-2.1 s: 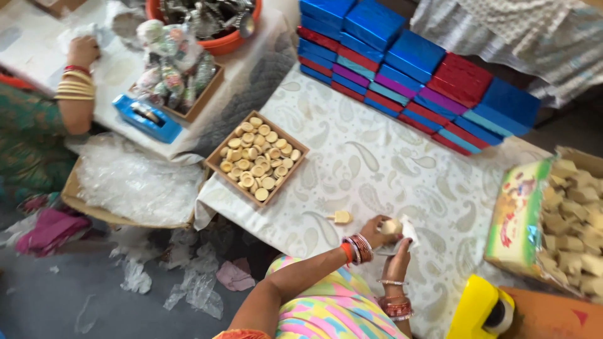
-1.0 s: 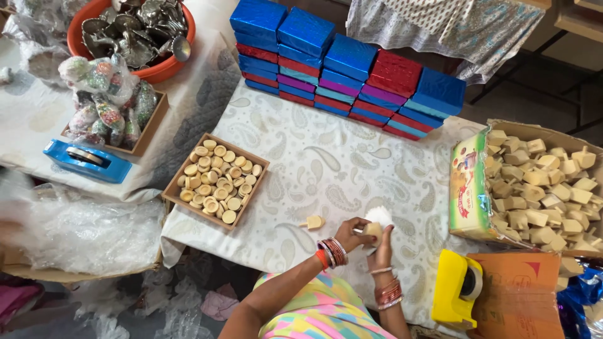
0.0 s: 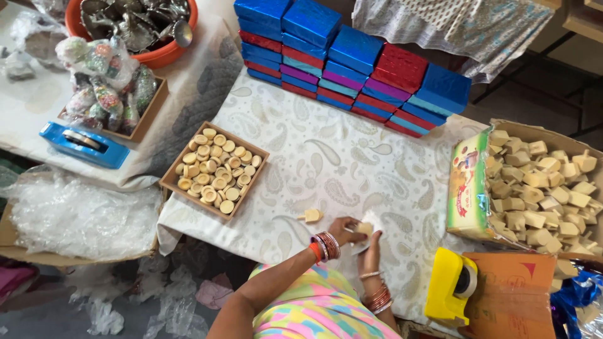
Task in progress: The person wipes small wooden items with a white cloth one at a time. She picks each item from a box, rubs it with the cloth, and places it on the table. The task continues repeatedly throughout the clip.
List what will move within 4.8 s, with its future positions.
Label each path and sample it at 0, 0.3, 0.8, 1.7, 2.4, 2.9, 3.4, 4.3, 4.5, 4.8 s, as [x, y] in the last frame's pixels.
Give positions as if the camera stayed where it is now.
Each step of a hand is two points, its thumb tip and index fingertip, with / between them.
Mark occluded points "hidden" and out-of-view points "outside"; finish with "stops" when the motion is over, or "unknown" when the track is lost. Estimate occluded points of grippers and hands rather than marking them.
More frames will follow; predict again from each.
wooden spinning top: [364, 230] [364, 222] [365, 225] [372, 238] [365, 224] [363, 220] [356, 225] [360, 232] [348, 218] [360, 235]
small white cloth: [372, 223] [376, 225] [380, 223] [378, 221] [376, 230] [374, 228] [369, 230] [369, 223] [356, 230] [369, 221]
left hand: [365, 237]/[361, 224] [367, 227]/[359, 215] [368, 231]/[361, 218] [372, 243]/[370, 230] [367, 230]/[364, 219] [366, 225]/[361, 213] [363, 231]/[362, 223] [362, 238]/[360, 232] [350, 221]/[346, 216] [361, 237]/[360, 232]
right hand: [382, 232]/[363, 226] [382, 231]/[366, 222] [384, 232]/[366, 225] [396, 227]/[372, 224] [379, 238]/[371, 233] [371, 237]/[360, 248] [372, 240]/[360, 242] [377, 232]/[355, 229] [355, 240]/[352, 232] [381, 229]/[361, 225]

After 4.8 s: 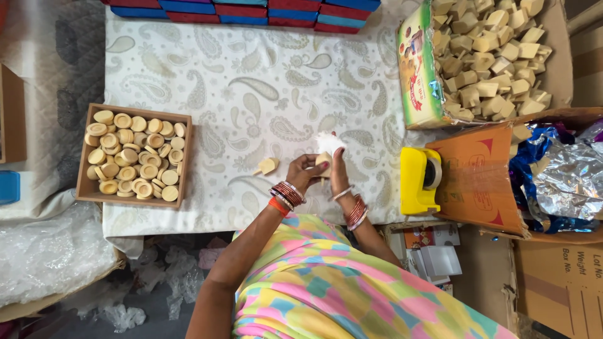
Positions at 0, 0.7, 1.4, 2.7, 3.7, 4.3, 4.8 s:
wooden spinning top: [323, 163] [304, 150] [317, 165] [326, 161] [330, 170] [320, 164] [317, 171]
small white cloth: [329, 144] [317, 163] [326, 154] [337, 145] [335, 146] [327, 153] [322, 157]
left hand: [325, 166]/[323, 159] [305, 151]/[310, 150] [318, 164]/[323, 164] [325, 163]/[322, 156] [328, 173]/[327, 164] [325, 172]/[321, 158] [328, 178]/[313, 142]
right hand: [343, 150]/[323, 150] [313, 174]/[318, 150] [327, 159]/[331, 140] [342, 155]/[322, 155] [348, 150]/[332, 145] [330, 159]/[326, 147] [325, 159]/[326, 158]

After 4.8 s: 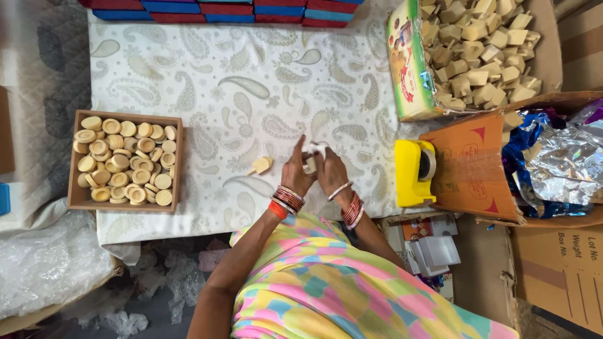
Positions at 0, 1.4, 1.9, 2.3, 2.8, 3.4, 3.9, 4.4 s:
wooden spinning top: [310, 165] [312, 148] [311, 149] [314, 149] [317, 150] [309, 147] [310, 149] [319, 152]
small white cloth: [315, 151] [325, 154] [325, 154] [327, 145] [329, 140] [322, 151] [323, 150] [330, 140]
left hand: [321, 172]/[304, 136] [310, 153]/[304, 142] [310, 151]/[311, 143] [312, 153]/[309, 142] [314, 155]/[315, 145] [306, 150]/[306, 143] [308, 153]/[307, 145] [317, 155]/[317, 146]
right hand: [317, 153]/[318, 151] [323, 161]/[327, 140] [325, 164]/[315, 166] [328, 159]/[320, 165] [329, 153]/[320, 166] [324, 165]/[319, 160] [324, 162]/[316, 156] [333, 152]/[321, 148]

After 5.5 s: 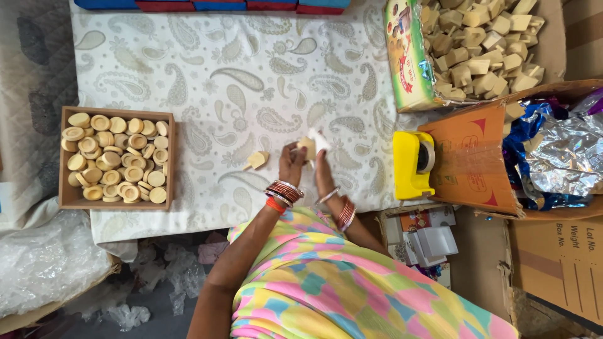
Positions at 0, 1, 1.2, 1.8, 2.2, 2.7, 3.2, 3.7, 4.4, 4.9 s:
wooden spinning top: [306, 148] [314, 154] [297, 145] [298, 159] [300, 156] [299, 151] [312, 155] [314, 159] [303, 162] [312, 162]
small white cloth: [319, 141] [325, 136] [304, 159] [311, 160] [314, 154] [312, 146] [321, 139] [321, 145] [313, 172] [320, 168]
left hand: [306, 150]/[303, 144] [311, 154]/[316, 142] [293, 148]/[294, 137] [302, 162]/[291, 144] [298, 156]/[294, 147] [304, 156]/[300, 146] [311, 160]/[312, 147] [310, 161]/[313, 154] [299, 165]/[311, 164] [303, 173]/[305, 166]
right hand: [324, 152]/[321, 148] [331, 142]/[325, 133] [302, 172]/[305, 143] [311, 163]/[310, 145] [311, 160]/[311, 139] [316, 154]/[311, 135] [331, 150]/[319, 160] [340, 142]/[318, 132] [313, 169]/[314, 151] [322, 151]/[312, 146]

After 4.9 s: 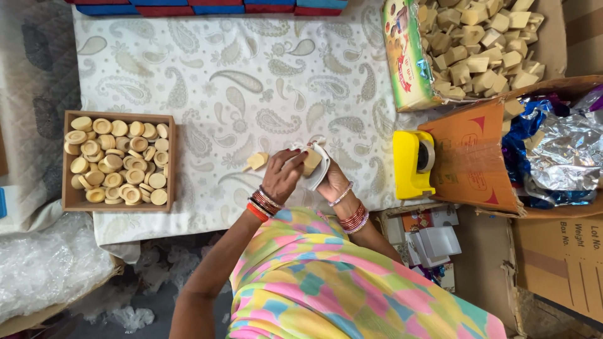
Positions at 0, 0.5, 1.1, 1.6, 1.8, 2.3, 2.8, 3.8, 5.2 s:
wooden spinning top: [311, 162] [304, 165] [305, 155] [311, 152] [308, 146] [299, 157] [295, 159] [303, 151] [320, 155]
small white cloth: [319, 168] [317, 164] [329, 155] [318, 143] [318, 143] [306, 153] [299, 156] [309, 148] [328, 146]
left hand: [302, 174]/[304, 166] [296, 155]/[308, 157] [311, 166]/[301, 145] [317, 165]/[306, 147] [312, 157]/[299, 141] [305, 163]/[299, 145] [301, 164]/[293, 138] [299, 153]/[301, 141] [325, 165]/[317, 146]
right hand: [321, 151]/[311, 145] [318, 156]/[316, 148] [339, 142]/[327, 130] [323, 153]/[318, 141] [323, 155]/[315, 146] [304, 162]/[308, 139] [301, 165]/[300, 144] [313, 162]/[313, 134] [351, 143]/[330, 128]

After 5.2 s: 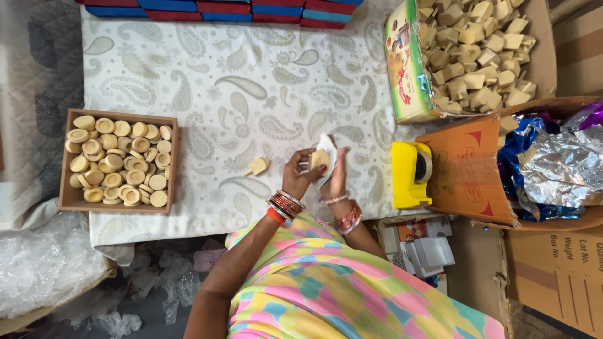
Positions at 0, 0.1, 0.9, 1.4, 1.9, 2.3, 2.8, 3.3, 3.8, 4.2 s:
wooden spinning top: [319, 161] [314, 154] [322, 166] [321, 164] [316, 163] [302, 158] [299, 156] [301, 143] [301, 146] [301, 140]
small white cloth: [327, 153] [323, 154] [320, 145] [319, 143] [318, 142] [306, 151] [304, 150] [307, 151] [305, 160] [308, 159]
left hand: [324, 170]/[316, 152] [317, 163]/[309, 146] [326, 177]/[321, 158] [322, 174]/[317, 158] [315, 166]/[309, 153] [300, 161]/[299, 156] [301, 162]/[300, 153] [304, 146]/[301, 140] [301, 148]/[304, 146] [307, 143]/[309, 137]
right hand: [350, 149]/[328, 135] [318, 159]/[322, 142] [343, 137]/[324, 127] [342, 137]/[323, 125] [338, 139]/[322, 126] [310, 167]/[310, 139] [303, 165]/[307, 140] [302, 167]/[310, 137] [300, 174]/[307, 147] [306, 167]/[312, 139]

